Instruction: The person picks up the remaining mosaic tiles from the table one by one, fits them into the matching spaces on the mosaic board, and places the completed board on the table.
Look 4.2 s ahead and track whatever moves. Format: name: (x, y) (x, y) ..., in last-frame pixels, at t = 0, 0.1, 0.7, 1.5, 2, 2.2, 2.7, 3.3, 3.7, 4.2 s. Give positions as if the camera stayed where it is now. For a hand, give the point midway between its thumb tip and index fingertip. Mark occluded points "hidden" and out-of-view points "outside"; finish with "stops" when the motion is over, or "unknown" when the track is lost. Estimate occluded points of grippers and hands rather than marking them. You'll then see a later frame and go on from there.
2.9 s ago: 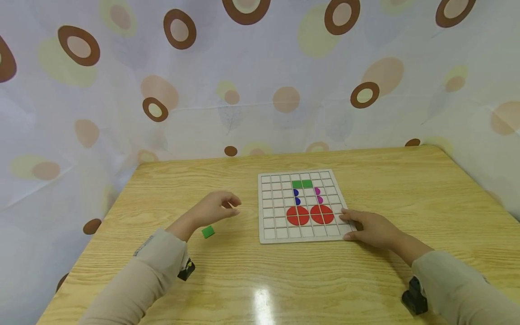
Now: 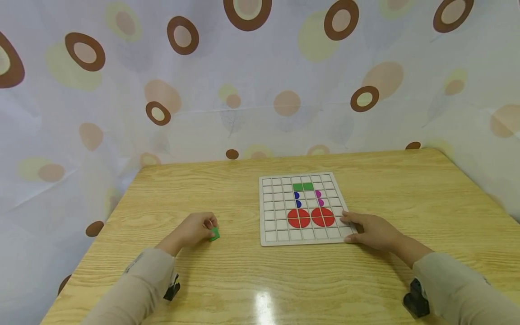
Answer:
green square mosaic tile: (214, 235) (215, 233) (231, 219) (270, 204) (283, 196) (290, 193) (300, 188) (312, 186) (315, 184) (319, 185)
left hand: (223, 228) (225, 226) (241, 211) (277, 198) (290, 191) (296, 188) (306, 182) (318, 179) (319, 179) (322, 180)

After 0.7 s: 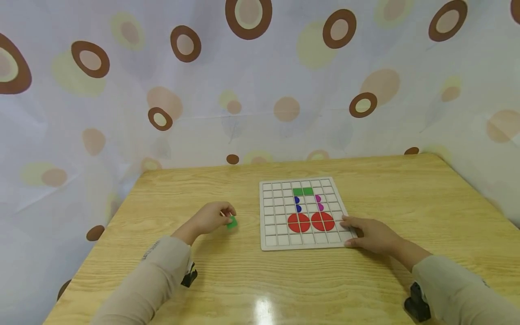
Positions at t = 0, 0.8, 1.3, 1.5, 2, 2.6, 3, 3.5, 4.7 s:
green square mosaic tile: (232, 223) (271, 208) (284, 200) (290, 197) (301, 192) (312, 190) (315, 188) (319, 190) hidden
left hand: (241, 215) (277, 202) (290, 195) (296, 192) (306, 186) (318, 183) (319, 183) (322, 184) unknown

